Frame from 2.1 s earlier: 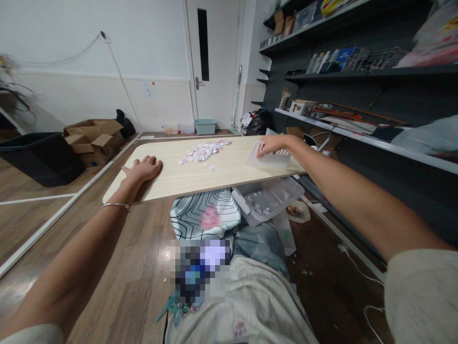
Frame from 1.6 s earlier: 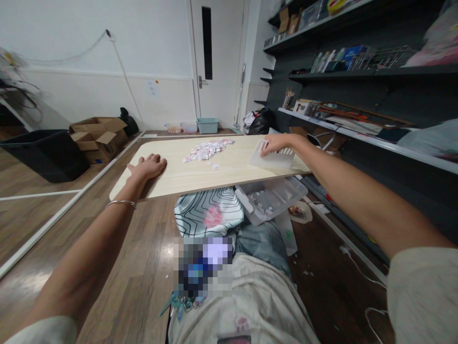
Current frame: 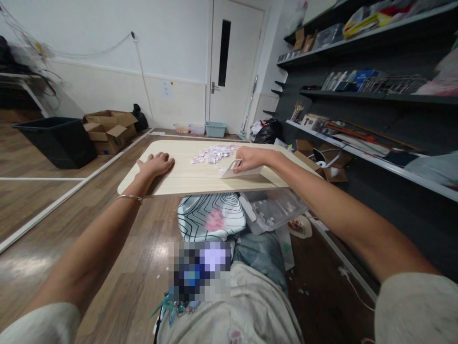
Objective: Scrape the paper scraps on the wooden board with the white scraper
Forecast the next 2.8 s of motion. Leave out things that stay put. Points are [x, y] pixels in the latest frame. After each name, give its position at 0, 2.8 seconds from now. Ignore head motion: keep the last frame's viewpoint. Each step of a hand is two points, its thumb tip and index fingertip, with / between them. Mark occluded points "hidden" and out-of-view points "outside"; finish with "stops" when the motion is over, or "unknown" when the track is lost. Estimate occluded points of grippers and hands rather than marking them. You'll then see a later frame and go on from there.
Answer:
white slotted plastic scraper: [240, 169] [270, 165]
right hand: [234, 175]/[241, 170] [253, 173]/[259, 164]

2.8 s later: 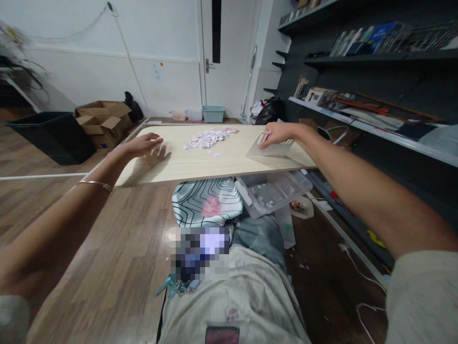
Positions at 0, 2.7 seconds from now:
white slotted plastic scraper: [269, 146] [233, 153]
left hand: [163, 139]/[160, 143] [149, 133]/[157, 144]
right hand: [251, 156]/[257, 145] [230, 163]/[240, 155]

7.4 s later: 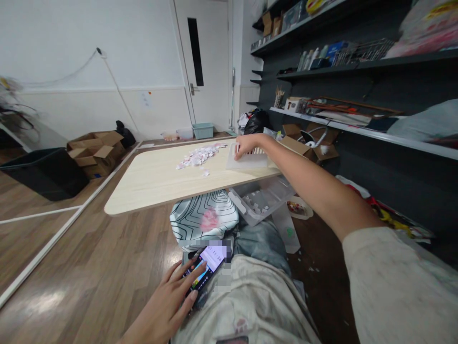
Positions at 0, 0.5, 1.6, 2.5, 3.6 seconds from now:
white slotted plastic scraper: [248, 157] [245, 160] [256, 157] [241, 160] [266, 157]
left hand: [192, 287]/[208, 263] [179, 225]/[194, 211] [159, 183]/[160, 181] [158, 183]/[160, 181] [177, 288]/[190, 275]
right hand: [235, 164]/[237, 156] [233, 167]/[235, 159] [245, 167]/[249, 159] [240, 167]/[249, 163] [266, 160]/[276, 162]

